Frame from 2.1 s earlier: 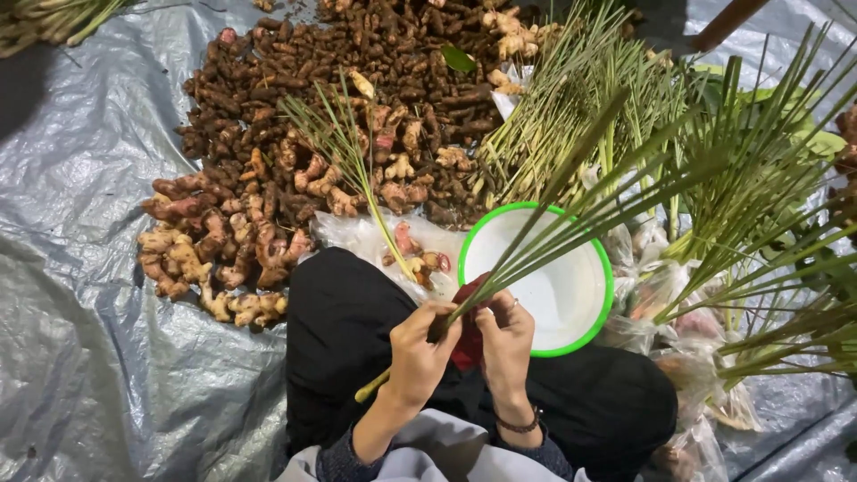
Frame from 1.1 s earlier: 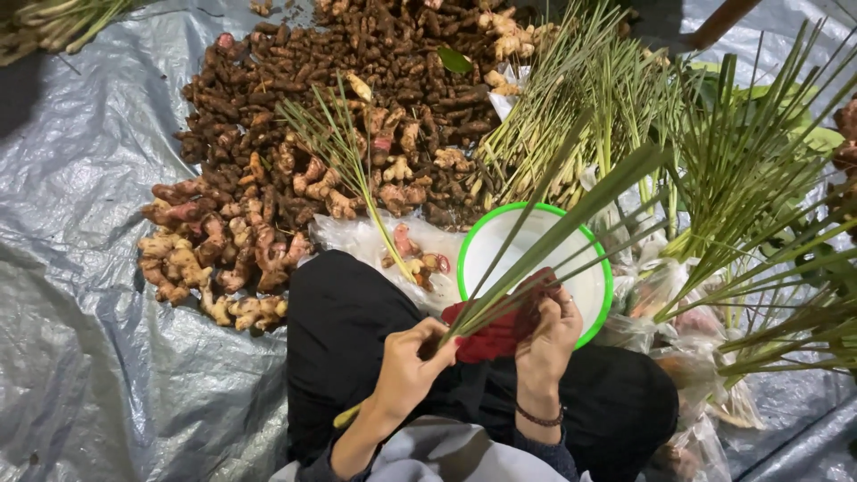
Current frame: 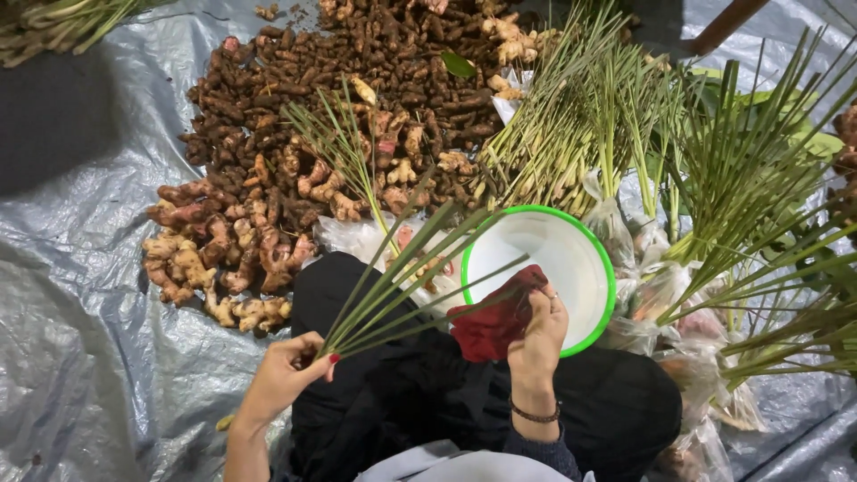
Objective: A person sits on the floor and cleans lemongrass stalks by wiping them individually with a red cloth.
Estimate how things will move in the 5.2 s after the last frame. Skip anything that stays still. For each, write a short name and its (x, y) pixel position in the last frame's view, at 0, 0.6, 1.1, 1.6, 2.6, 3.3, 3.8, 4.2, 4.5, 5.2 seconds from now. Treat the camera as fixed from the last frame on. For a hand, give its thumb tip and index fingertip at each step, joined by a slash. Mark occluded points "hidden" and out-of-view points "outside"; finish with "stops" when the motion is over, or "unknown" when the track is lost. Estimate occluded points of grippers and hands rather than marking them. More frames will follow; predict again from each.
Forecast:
lemongrass stalk: (364, 316) (413, 276) (451, 277) (452, 276) (457, 290) (409, 303) (431, 313) (432, 310) (434, 313) (429, 318)
red cloth: (495, 319) (449, 320) (450, 333) (451, 332) (491, 314) (497, 312) (495, 312) (491, 305) (494, 311) (498, 310)
left hand: (333, 359)/(335, 367) (398, 326)/(397, 328) (436, 315)/(437, 317) (441, 313)/(439, 313) (430, 335)/(430, 343) (384, 342)/(382, 356) (398, 352)/(394, 369) (405, 347)/(403, 361) (408, 351)/(403, 364) (400, 355)/(395, 370)
right hand: (534, 296)/(532, 274) (471, 300)/(464, 285) (454, 309)/(450, 301) (453, 308)/(449, 301) (524, 293)/(516, 285) (539, 289)/(534, 273) (543, 283)/(546, 268) (525, 283)/(525, 260) (535, 281)/(540, 278) (555, 280)/(555, 277)

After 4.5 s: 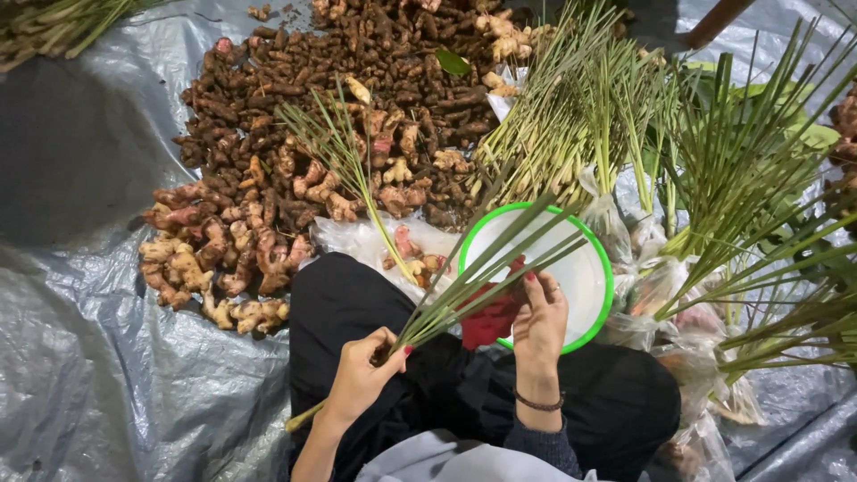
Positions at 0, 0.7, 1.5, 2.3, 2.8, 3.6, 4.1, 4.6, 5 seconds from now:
lemongrass stalk: (431, 313) (426, 318) (414, 273) (464, 296) (467, 296) (482, 296) (429, 310) (410, 320) (392, 314)
red cloth: (491, 311) (495, 309) (493, 301) (456, 323) (457, 323) (469, 318) (493, 304) (512, 309) (506, 309)
left hand: (406, 351)/(400, 364) (398, 355)/(392, 371) (407, 319)/(410, 305) (437, 332)/(436, 317) (439, 330)/(437, 317) (447, 335)/(445, 319) (402, 346)/(403, 338) (377, 358)/(379, 348) (360, 352)/(360, 343)
right hand: (532, 280)/(536, 276) (551, 278)/(552, 276) (532, 283)/(530, 266) (473, 306)/(474, 288) (477, 300)/(472, 297) (510, 296)/(510, 285) (542, 281)/(539, 274) (569, 292)/(564, 274) (556, 289)/(556, 283)

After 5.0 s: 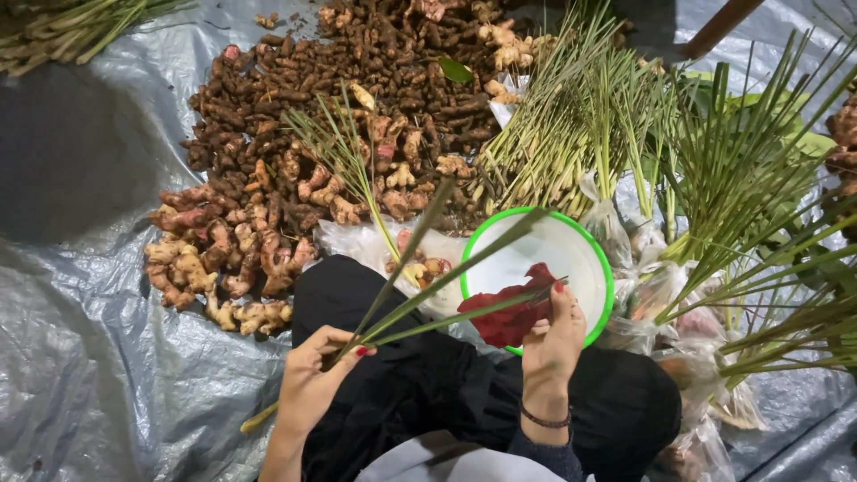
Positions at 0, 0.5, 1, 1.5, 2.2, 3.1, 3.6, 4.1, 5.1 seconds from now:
lemongrass stalk: (394, 316) (367, 308) (436, 281) (491, 296) (463, 287) (470, 275) (487, 281) (470, 278) (479, 281)
red cloth: (508, 311) (513, 308) (464, 340) (460, 342) (461, 337) (461, 334) (477, 313) (468, 323) (486, 310)
left hand: (362, 354)/(362, 344) (345, 347)/(343, 334) (412, 336)/(411, 315) (450, 334)/(444, 314) (445, 325)/(450, 314) (451, 315)/(448, 308) (456, 323)/(457, 317) (447, 319)/(446, 317) (456, 323)/(454, 323)
right hand: (557, 291)/(557, 285) (574, 289)/(563, 271) (510, 317)/(493, 294) (473, 321)/(476, 302) (476, 306)/(486, 296) (467, 308)/(477, 278) (497, 303)/(519, 272) (478, 313)/(488, 282) (516, 293)/(527, 274)

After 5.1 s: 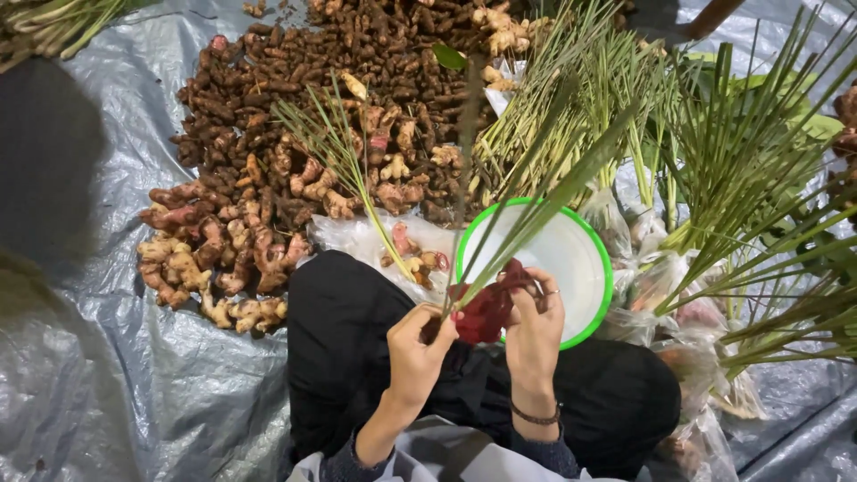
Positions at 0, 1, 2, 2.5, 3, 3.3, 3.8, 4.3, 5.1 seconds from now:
lemongrass stalk: (479, 278) (488, 290) (492, 316) (454, 337) (405, 323) (407, 272) (475, 274) (450, 267) (457, 255)
red cloth: (487, 308) (473, 309) (506, 310) (526, 316) (600, 342) (537, 346) (470, 325) (472, 315) (456, 326)
left hand: (457, 322)/(455, 322) (454, 318)/(464, 314) (431, 351)/(442, 365) (396, 367)/(404, 382) (363, 362)/(371, 373) (397, 324)/(406, 318) (448, 331)/(449, 328) (434, 324)/(444, 312) (443, 330)/(440, 300)
right hand: (518, 291)/(529, 272) (493, 297)/(496, 278) (564, 304)/(559, 279) (578, 306)/(575, 288) (621, 337)/(654, 310) (587, 327)/(577, 294) (495, 312)/(489, 288) (499, 306)/(501, 286) (476, 307)/(479, 296)

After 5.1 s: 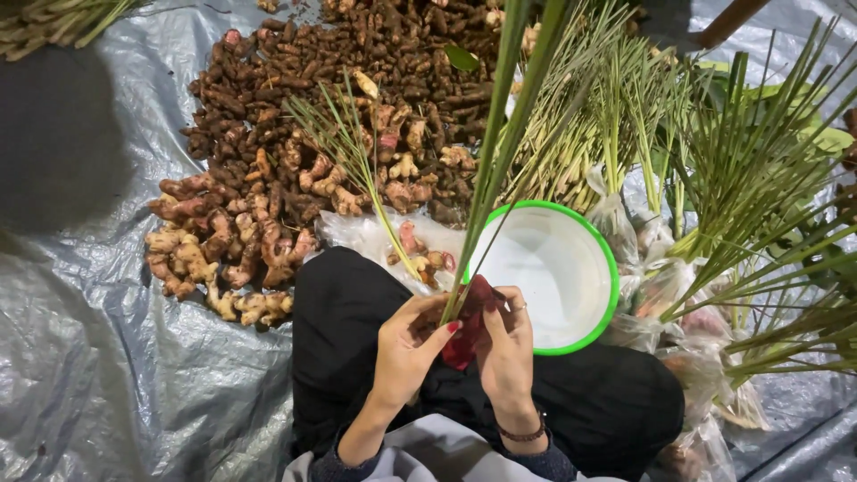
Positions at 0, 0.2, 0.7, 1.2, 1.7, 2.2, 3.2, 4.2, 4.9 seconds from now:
lemongrass stalk: (471, 254) (459, 248) (482, 260) (511, 267) (502, 275) (475, 296) (387, 312) (422, 225) (522, 256)
red cloth: (467, 325) (462, 326) (474, 318) (492, 305) (489, 308) (487, 312) (498, 304) (487, 340) (503, 315)
left hand: (455, 329)/(453, 299) (451, 329)/(448, 293) (467, 329)/(458, 307) (482, 335)/(479, 339) (464, 342)/(466, 345) (414, 366)/(417, 364) (312, 375)/(317, 365) (394, 291)/(421, 293) (473, 322)/(485, 295)
right hand: (488, 307)/(491, 296) (471, 315)/(483, 300) (485, 307)/(501, 300) (515, 301)/(527, 265) (519, 296)/(547, 275) (526, 288)/(556, 274) (542, 284)/(571, 271) (531, 320)/(527, 291) (524, 307)/(529, 282)

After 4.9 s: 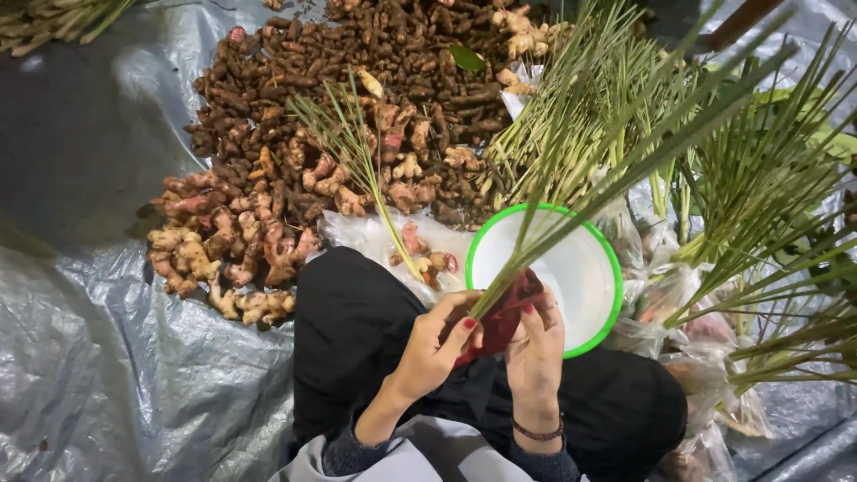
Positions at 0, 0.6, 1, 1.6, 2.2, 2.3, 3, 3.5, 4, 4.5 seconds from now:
lemongrass stalk: (522, 257) (545, 264) (526, 272) (475, 249) (493, 266) (507, 263) (521, 269) (512, 264) (520, 263) (489, 260)
red cloth: (503, 316) (502, 312) (496, 313) (482, 310) (473, 311) (472, 310) (494, 310) (494, 309) (498, 306) (482, 314)
left hand: (474, 323)/(485, 296) (485, 338)/(487, 319) (479, 335)/(488, 327) (457, 333)/(455, 313) (461, 336)/(464, 322) (467, 339)/(469, 326) (479, 341)/(481, 332) (473, 337)/(475, 331) (478, 341)/(483, 326) (472, 336)/(471, 327)
right hand: (524, 309)/(529, 283) (525, 312)/(534, 279) (525, 304)/(528, 279) (504, 304)/(522, 258) (492, 300)/(487, 281) (497, 299)/(491, 280) (516, 294)/(501, 284) (506, 303)/(503, 276) (515, 294)/(502, 279) (492, 298)/(486, 287)

